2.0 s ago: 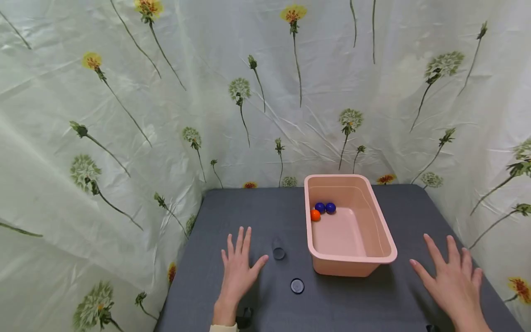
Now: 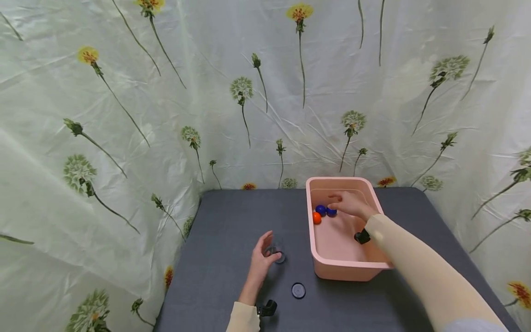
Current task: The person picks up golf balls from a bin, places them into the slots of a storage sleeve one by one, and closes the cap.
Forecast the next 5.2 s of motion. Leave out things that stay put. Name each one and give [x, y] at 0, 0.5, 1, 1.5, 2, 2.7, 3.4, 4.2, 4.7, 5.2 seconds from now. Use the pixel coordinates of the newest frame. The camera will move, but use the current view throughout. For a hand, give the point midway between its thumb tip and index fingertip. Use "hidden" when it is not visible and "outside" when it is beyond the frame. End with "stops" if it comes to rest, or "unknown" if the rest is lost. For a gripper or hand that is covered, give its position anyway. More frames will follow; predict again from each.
clear plastic sleeve: [279, 252] [279, 252] [279, 252] [278, 252] [277, 252] [276, 250] [278, 239] [286, 241] [288, 248] [289, 250]
blue golf ball: [332, 212] [332, 212] [331, 217] [330, 220] [331, 217] [331, 220] [328, 218] [314, 228] [308, 238] [308, 243]
left hand: [274, 244] [280, 249] [278, 250] [278, 249] [279, 247] [280, 245] [280, 237] [287, 241] [290, 248] [291, 252]
right hand: [326, 202] [329, 211] [328, 218] [328, 221] [329, 220] [328, 222] [324, 221] [308, 231] [304, 240] [303, 244]

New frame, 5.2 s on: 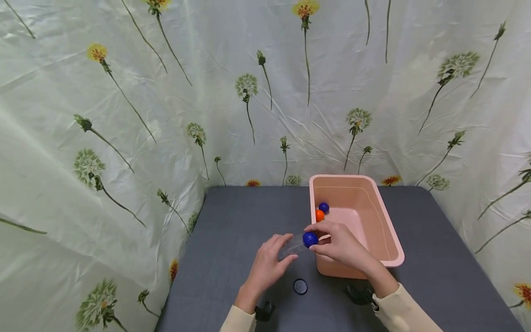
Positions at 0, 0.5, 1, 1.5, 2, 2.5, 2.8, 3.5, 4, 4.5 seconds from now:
blue golf ball: [310, 240] [309, 243] [295, 248] [280, 259] [280, 258] [279, 258] [278, 258] [275, 256] stops
blue golf ball: [324, 207] [324, 207] [324, 207] [324, 207] [324, 207] [324, 207] [324, 207] [324, 207] [323, 210] [333, 215]
right hand: [305, 241] [304, 245] [302, 246] [302, 244] [310, 223] [317, 206] [317, 200] [322, 203] [323, 210] [330, 219]

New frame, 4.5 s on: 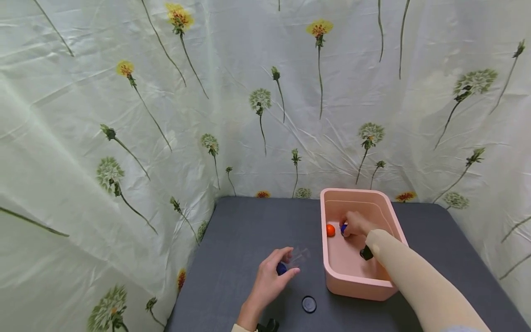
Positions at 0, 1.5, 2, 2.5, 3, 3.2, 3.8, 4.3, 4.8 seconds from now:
blue golf ball: [344, 229] [351, 231] [345, 238] [332, 249] [323, 256] [322, 257] [320, 260] [296, 272] [294, 273]
left hand: [295, 261] [297, 265] [298, 264] [300, 264] [300, 264] [301, 265] [303, 267] stops
right hand: [341, 233] [343, 233] [336, 240] [325, 248] [318, 255] [316, 256] [314, 259] [313, 260] [315, 256]

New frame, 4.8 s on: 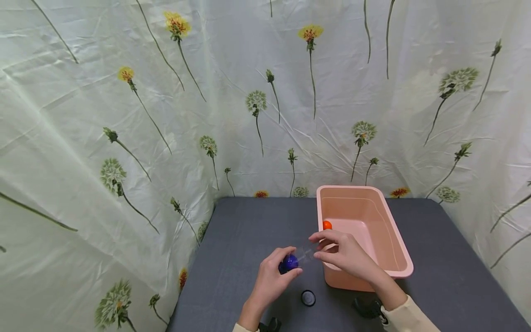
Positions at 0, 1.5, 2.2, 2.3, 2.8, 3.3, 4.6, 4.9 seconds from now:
right hand: [311, 249] [324, 216] [327, 225] [326, 227] [324, 231] [324, 232] [330, 228] [331, 226]

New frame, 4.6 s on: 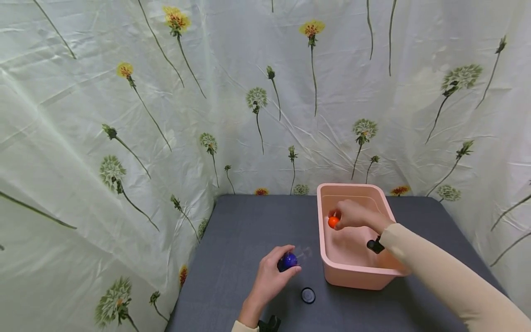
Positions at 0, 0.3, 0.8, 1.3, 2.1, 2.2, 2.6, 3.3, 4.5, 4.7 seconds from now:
clear plastic sleeve: [295, 258] [295, 258] [295, 257] [294, 257] [296, 258] [295, 258] [295, 258] [286, 258] [276, 262] [276, 264]
blue golf ball: [280, 266] [281, 265] [281, 264] [281, 264] [282, 265] [282, 265] [282, 266] [276, 266] [266, 270] [266, 272]
blue golf ball: [290, 261] [290, 261] [290, 260] [289, 259] [291, 260] [291, 260] [291, 261] [283, 260] [273, 264] [273, 266]
orange golf ball: [334, 221] [335, 221] [335, 221] [331, 229] [315, 248] [314, 248] [306, 251] [293, 253] [281, 255] [282, 258]
left hand: [296, 260] [296, 260] [296, 259] [295, 258] [298, 259] [298, 259] [298, 260] [290, 259] [279, 260] [279, 264]
right hand: [330, 226] [331, 224] [332, 226] [326, 233] [311, 252] [310, 252] [308, 252] [307, 256] [304, 298] [306, 298]

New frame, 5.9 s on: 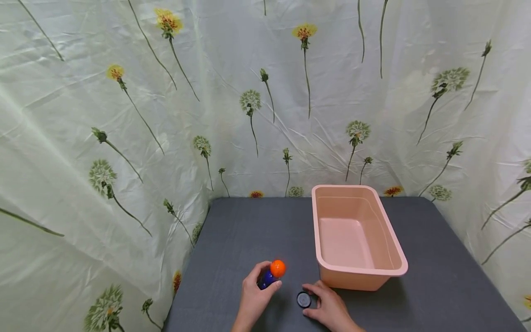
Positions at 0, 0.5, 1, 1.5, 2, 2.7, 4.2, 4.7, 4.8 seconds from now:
clear plastic sleeve: [272, 275] [272, 276] [273, 277] [275, 281] [277, 283] [281, 286] [286, 281] stops
blue golf ball: [262, 283] [262, 284] [263, 285] [266, 288] [266, 289] [270, 291] [276, 288] stops
blue golf ball: [270, 277] [270, 278] [272, 279] [274, 282] [275, 284] [279, 286] [285, 282] [283, 279] [283, 278]
orange golf ball: [278, 268] [278, 270] [280, 272] [283, 276] [284, 278] [289, 281] [293, 276] [290, 274] [289, 272]
round black cap: [304, 300] [304, 301] [303, 296] [300, 289] [300, 288] [302, 280] [301, 271] [298, 268] [297, 268]
left hand: [275, 274] [276, 276] [277, 277] [280, 280] [282, 282] [286, 285] [292, 282] stops
right hand: [301, 303] [300, 307] [299, 300] [296, 292] [296, 291] [295, 283] [294, 275] stops

